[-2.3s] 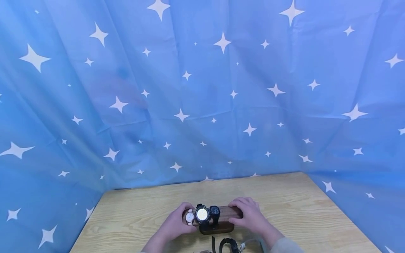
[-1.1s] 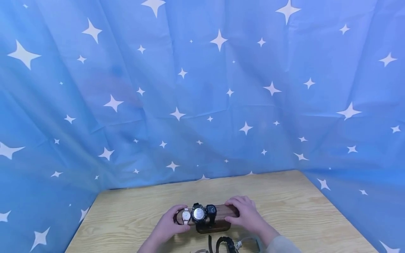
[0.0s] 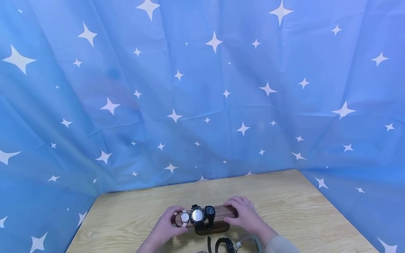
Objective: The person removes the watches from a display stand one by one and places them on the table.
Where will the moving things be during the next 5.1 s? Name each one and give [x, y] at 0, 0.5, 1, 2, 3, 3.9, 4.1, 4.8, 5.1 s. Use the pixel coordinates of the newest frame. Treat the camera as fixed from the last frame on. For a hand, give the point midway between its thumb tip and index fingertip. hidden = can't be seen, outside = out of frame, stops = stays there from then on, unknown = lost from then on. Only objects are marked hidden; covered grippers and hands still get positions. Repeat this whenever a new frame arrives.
small white-faced watch with pale strap: [185, 218] [182, 217] [180, 216] [175, 227] [177, 246] hidden hidden hidden hidden
left hand: [190, 219] [187, 219] [186, 218] [181, 230] [181, 248] [183, 252] [183, 252] [180, 245] [182, 241]

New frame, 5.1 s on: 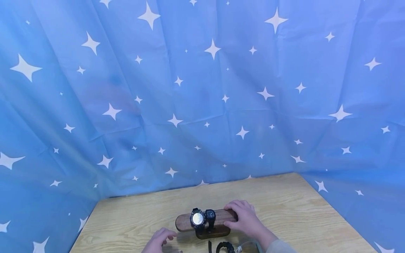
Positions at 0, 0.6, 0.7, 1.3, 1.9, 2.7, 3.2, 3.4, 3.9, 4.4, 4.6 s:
large round black sports watch: [197, 219] [197, 219] [197, 219] [197, 219] [197, 219] [198, 219] [197, 219] [195, 218] [192, 219] [188, 220] [186, 220]
left hand: [182, 245] [186, 236] [187, 234] [190, 227] [196, 223] [202, 222] [201, 220] [200, 220] [196, 221] [192, 222] [189, 222]

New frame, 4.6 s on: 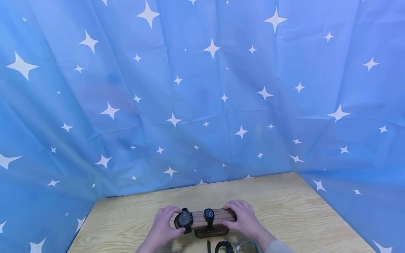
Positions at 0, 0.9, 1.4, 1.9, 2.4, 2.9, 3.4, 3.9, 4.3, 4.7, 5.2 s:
large round black sports watch: [185, 220] [182, 221] [182, 220] [179, 220] [173, 222] [167, 224] [161, 231] [160, 239] [157, 242] [157, 246] [158, 247]
left hand: [188, 222] [187, 221] [187, 221] [185, 221] [179, 223] [173, 225] [167, 233] [166, 238] [163, 243] [165, 246] [166, 246]

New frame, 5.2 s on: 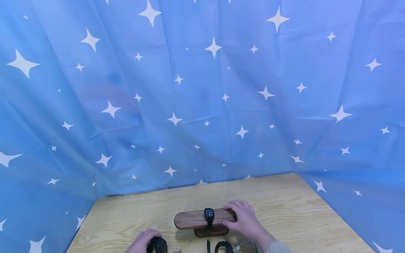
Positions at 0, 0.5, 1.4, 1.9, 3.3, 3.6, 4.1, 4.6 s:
left hand: [166, 246] [163, 248] [170, 234] [181, 223] [211, 213] [215, 213] stops

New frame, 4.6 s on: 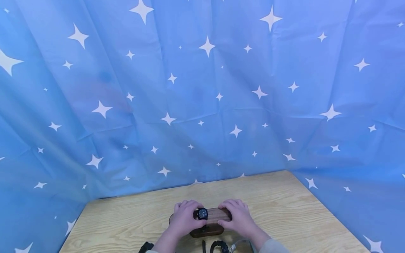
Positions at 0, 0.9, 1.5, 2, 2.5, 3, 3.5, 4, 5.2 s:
small square black watch: [202, 214] [196, 215] [191, 215] [185, 216] [182, 217] [177, 218] [176, 219] [174, 219] [173, 218]
left hand: [211, 216] [206, 215] [200, 216] [195, 217] [192, 217] [187, 218] [186, 219] [183, 220] [182, 221]

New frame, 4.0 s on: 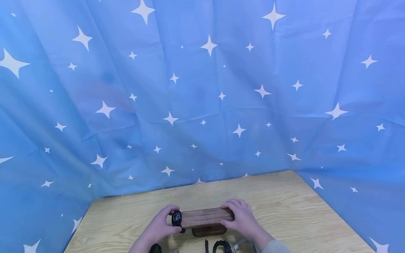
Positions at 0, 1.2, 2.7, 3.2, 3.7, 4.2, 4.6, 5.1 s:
small square black watch: [177, 218] [175, 217] [158, 220] [151, 225] [143, 233] [139, 237] [135, 242] [134, 245]
left hand: [186, 219] [184, 220] [165, 222] [158, 226] [148, 235] [144, 240] [142, 242] [142, 245]

